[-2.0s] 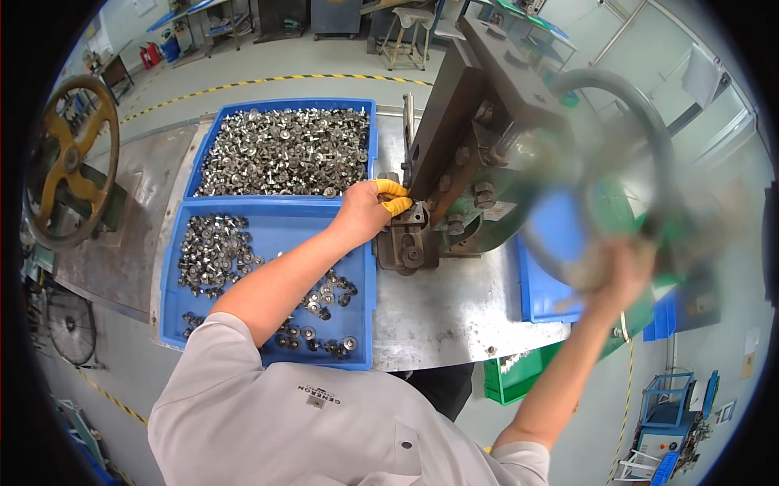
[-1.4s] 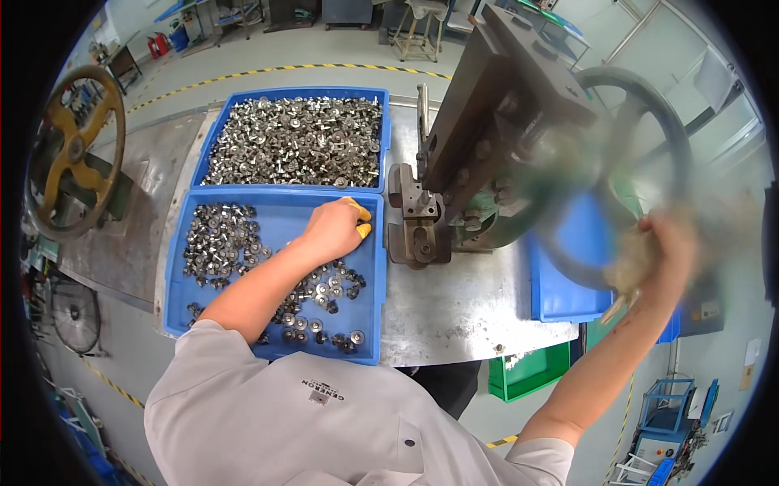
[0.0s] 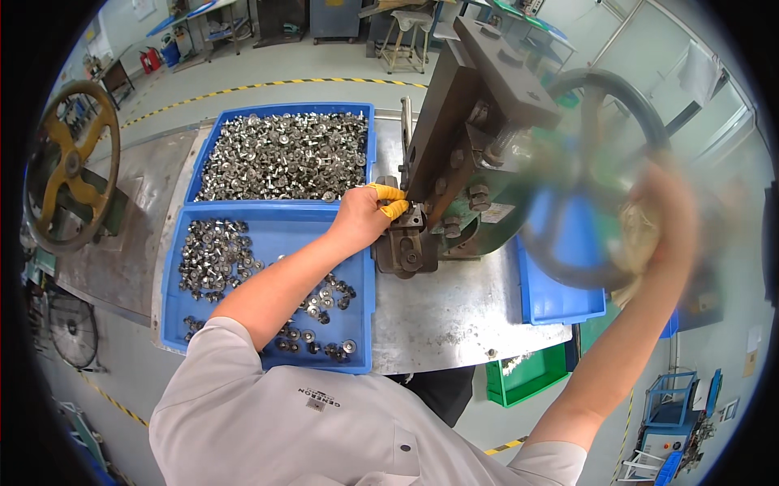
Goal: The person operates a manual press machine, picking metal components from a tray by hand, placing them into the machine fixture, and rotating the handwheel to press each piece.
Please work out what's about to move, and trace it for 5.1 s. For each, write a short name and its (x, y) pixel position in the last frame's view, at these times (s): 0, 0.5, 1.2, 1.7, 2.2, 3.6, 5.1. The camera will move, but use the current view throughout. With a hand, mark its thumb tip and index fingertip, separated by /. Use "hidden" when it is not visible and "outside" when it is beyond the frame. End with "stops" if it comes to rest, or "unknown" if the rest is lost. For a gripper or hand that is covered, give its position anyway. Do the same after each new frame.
small round metal component: hidden hidden (342, 216) (401, 203) (410, 202) hidden hidden
small round metal component: hidden hidden hidden hidden hidden (353, 242) (409, 200)
left hand: (400, 208)/(399, 203) (391, 202)/(390, 194) (340, 226)/(340, 225) (390, 211)/(394, 205) (399, 208)/(401, 201) (349, 247)/(348, 239) (399, 208)/(400, 199)
right hand: (655, 171)/(647, 162) (590, 260)/(610, 247) (651, 184)/(645, 168) unknown

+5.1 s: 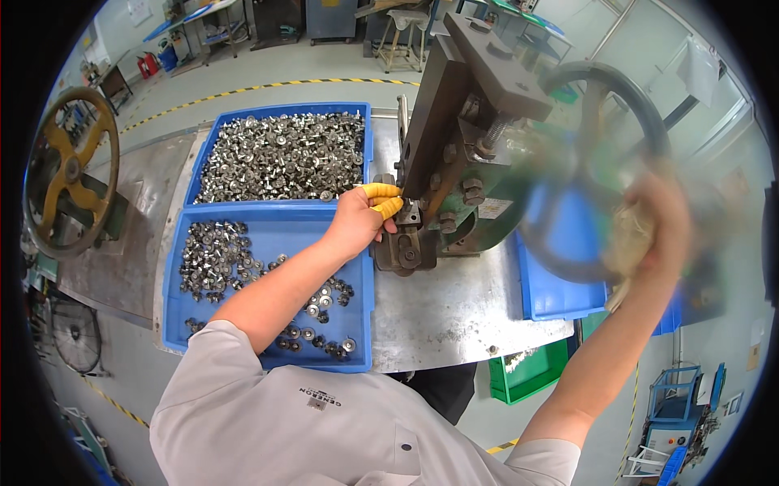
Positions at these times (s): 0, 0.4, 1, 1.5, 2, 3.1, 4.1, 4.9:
small round metal component: hidden hidden hidden hidden hidden (344, 245) (404, 201) (404, 199)
left hand: (396, 206)/(397, 197) (396, 209)/(396, 202) (397, 208)/(397, 201) (398, 207)/(397, 203) (398, 206)/(398, 201) (341, 250)/(339, 246) (397, 210)/(396, 204) (397, 205)/(395, 200)

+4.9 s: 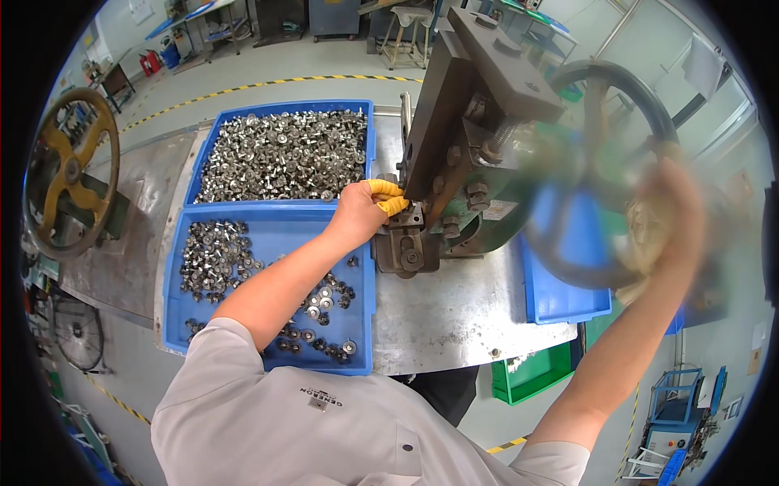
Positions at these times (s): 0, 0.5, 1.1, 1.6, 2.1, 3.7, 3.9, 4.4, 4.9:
small round metal component: (408, 199) (408, 198) (359, 180) hidden hidden hidden hidden hidden hidden
small round metal component: hidden hidden hidden (353, 264) (358, 230) (369, 217) (371, 219) (373, 222) (374, 226)
left hand: (401, 205)/(399, 200) (398, 207)/(398, 200) (359, 191)/(357, 184) (349, 265)/(352, 255) (353, 239)/(353, 233) (365, 223)/(367, 217) (367, 224)/(369, 219) (369, 229)/(370, 223) (371, 232)/(371, 227)
right hand: (669, 162)/(654, 142) (632, 227)/(636, 200) (645, 218)/(646, 192) (662, 163)/(654, 152) (665, 172)/(652, 156) (669, 175)/(653, 156) (668, 180)/(653, 157) unknown

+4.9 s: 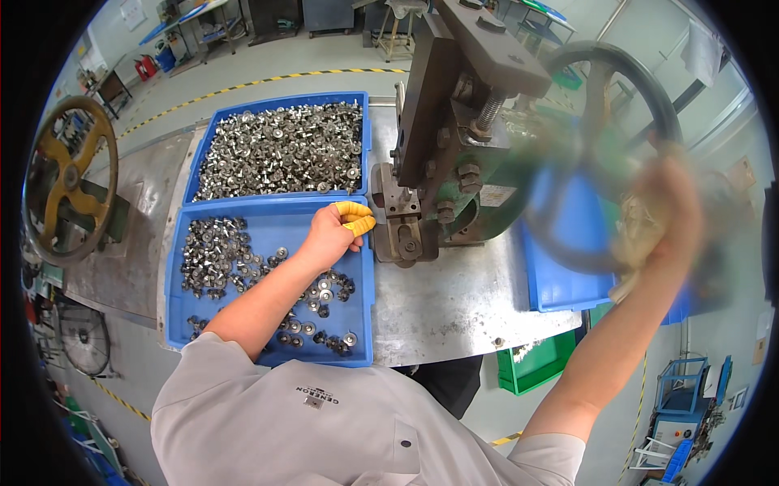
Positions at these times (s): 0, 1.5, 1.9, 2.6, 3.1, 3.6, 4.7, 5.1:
small round metal component: (372, 216) (408, 189) (408, 189) hidden hidden hidden hidden hidden
small round metal component: hidden hidden hidden hidden (349, 218) (404, 188) (402, 188) hidden
left hand: (369, 222)/(370, 217) (397, 196)/(397, 190) (399, 196)/(399, 193) (327, 239)/(329, 229) (348, 226)/(353, 215) (398, 195)/(398, 188) (395, 191)/(396, 187) (318, 240)/(319, 230)
right hand: (669, 160)/(651, 136) (672, 139)/(652, 123) (668, 166)/(659, 153) (650, 199)/(652, 178) (664, 148)/(655, 135) (659, 157)/(651, 141) (594, 241)/(614, 232) (651, 190)/(649, 169)

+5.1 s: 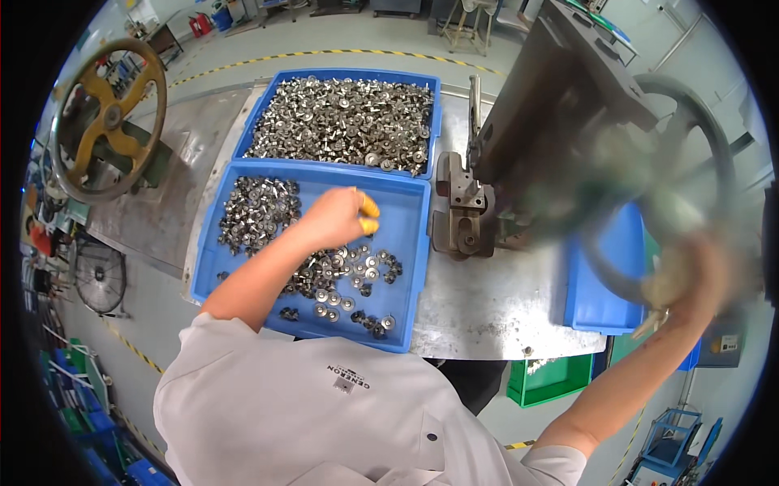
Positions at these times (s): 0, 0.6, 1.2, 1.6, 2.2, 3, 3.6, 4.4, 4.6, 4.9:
dark gray press handwheel: (655, 191) (652, 190) (653, 188) (654, 190) (647, 183) (631, 192) (648, 185) (654, 190) (663, 194) (659, 198)
small round metal component: hidden (436, 196) (471, 184) (468, 183) hidden hidden hidden hidden hidden hidden
left hand: (371, 218)/(373, 209) (434, 199)/(439, 193) (460, 189)/(457, 186) (461, 190)/(459, 182) (390, 147)/(388, 118) (390, 127)/(392, 114) (309, 110)/(306, 95) (336, 129)/(346, 116) (324, 119)/(328, 105) (325, 121)/(323, 107)
right hand: (698, 233)/(699, 212) (717, 195)/(709, 184) (716, 197)/(709, 182) (707, 227)/(708, 216) (652, 264)/(662, 254) (628, 282)/(648, 266) (614, 277)/(637, 264) (594, 270)/(622, 251) (604, 289)/(627, 273) (641, 465)/(660, 461)

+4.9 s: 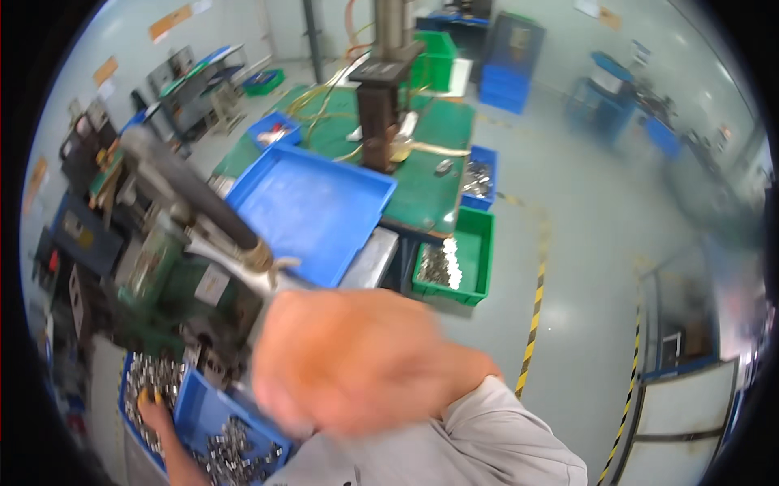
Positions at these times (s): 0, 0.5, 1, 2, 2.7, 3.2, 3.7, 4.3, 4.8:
small round metal component: hidden hidden hidden hidden hidden (235, 424) (214, 417) (204, 400) (200, 395)
left hand: (156, 392)/(147, 387) (156, 389)/(149, 387) (158, 388)/(152, 386) (159, 390)/(153, 387) (223, 419)/(217, 412) (238, 429)/(233, 420) (214, 424)/(213, 417) (204, 406)/(199, 395) (201, 401)/(202, 392)
right hand: (315, 390)/(283, 382) outside outside outside (280, 381)/(279, 377) (272, 379)/(270, 375) (289, 336)/(286, 323) (256, 230)/(264, 219) (259, 232)/(267, 216)

